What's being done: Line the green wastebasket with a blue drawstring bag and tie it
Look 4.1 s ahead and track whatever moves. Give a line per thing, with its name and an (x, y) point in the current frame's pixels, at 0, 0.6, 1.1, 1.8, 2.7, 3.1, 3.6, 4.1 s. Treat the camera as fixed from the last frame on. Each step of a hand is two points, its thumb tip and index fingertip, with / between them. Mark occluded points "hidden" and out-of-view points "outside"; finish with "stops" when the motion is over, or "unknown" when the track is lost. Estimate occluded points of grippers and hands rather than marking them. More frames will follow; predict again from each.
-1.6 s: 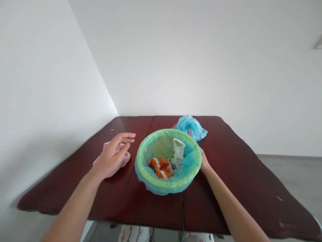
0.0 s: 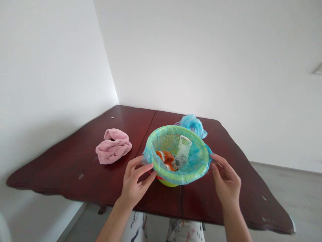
blue drawstring bag with trash: (178, 157) (181, 158) (181, 159) (185, 166) (183, 160) (181, 163) (175, 152) (177, 148)
left hand: (152, 169)/(152, 166) (151, 167)/(152, 166) (194, 193)/(197, 188) (168, 179)/(157, 164) (163, 191)/(158, 167) (153, 135)/(153, 143) (160, 136)/(157, 132) (161, 122)/(160, 116)
right hand: (211, 164)/(212, 157) (216, 165)/(212, 161) (205, 166)/(212, 173) (214, 164)/(220, 173) (221, 166)/(221, 169) (209, 145)/(209, 151) (199, 140)/(195, 131) (200, 131)/(198, 123)

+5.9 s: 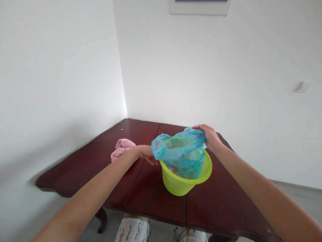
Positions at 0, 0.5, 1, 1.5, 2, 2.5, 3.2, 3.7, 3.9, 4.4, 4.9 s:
blue drawstring bag with trash: (182, 152) (183, 152) (185, 150) (190, 152) (205, 158) (195, 163) (186, 159) (191, 167) (190, 167) (186, 166) (187, 162)
left hand: (167, 155)/(167, 155) (168, 143)/(166, 148) (160, 122)/(160, 128) (175, 117)/(176, 116) (217, 168)/(206, 120) (213, 140)/(193, 155) (188, 121)/(193, 129) (200, 139)/(205, 145) (199, 138)/(206, 142) (191, 131)/(193, 128) (179, 129)/(178, 118)
right hand: (197, 126)/(197, 129) (198, 124)/(200, 130) (211, 123)/(212, 128) (220, 135)/(223, 121) (227, 143)/(230, 130) (213, 138)/(208, 130) (196, 155)/(205, 170) (190, 151)/(185, 146) (190, 148)/(186, 146) (194, 147)/(192, 160) (217, 142)/(208, 149)

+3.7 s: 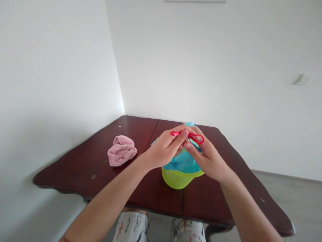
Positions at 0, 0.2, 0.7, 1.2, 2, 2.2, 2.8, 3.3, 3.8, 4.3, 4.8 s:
left hand: (191, 133)/(198, 139) (191, 132)/(199, 136) (183, 126)/(186, 122) (171, 123)/(171, 112) (187, 134)/(185, 145) (182, 127)/(186, 136) (189, 134)/(190, 131) (183, 128)/(191, 131) (184, 147)/(197, 136) (186, 149)/(202, 128) (156, 143)/(166, 131)
right hand: (183, 145)/(178, 141) (183, 143)/(179, 141) (187, 141)/(186, 154) (210, 136)/(201, 143) (189, 138)/(187, 142) (198, 136)/(196, 140) (189, 135)/(189, 138) (195, 143)/(193, 151) (197, 144)/(187, 140) (183, 142)/(183, 156) (218, 137)/(216, 148)

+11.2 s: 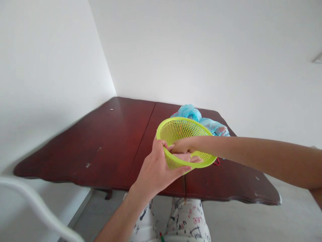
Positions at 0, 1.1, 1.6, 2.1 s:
pink towel: hidden hidden (170, 128) (124, 112)
left hand: (189, 166)/(168, 149) (192, 165)/(170, 142) (181, 160)/(167, 111) (118, 123)/(115, 112)

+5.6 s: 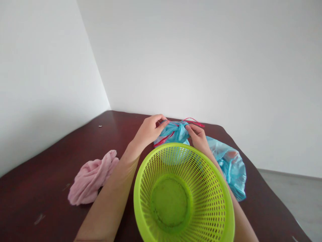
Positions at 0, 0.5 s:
left hand: (169, 122)/(168, 126) (175, 129)/(174, 126)

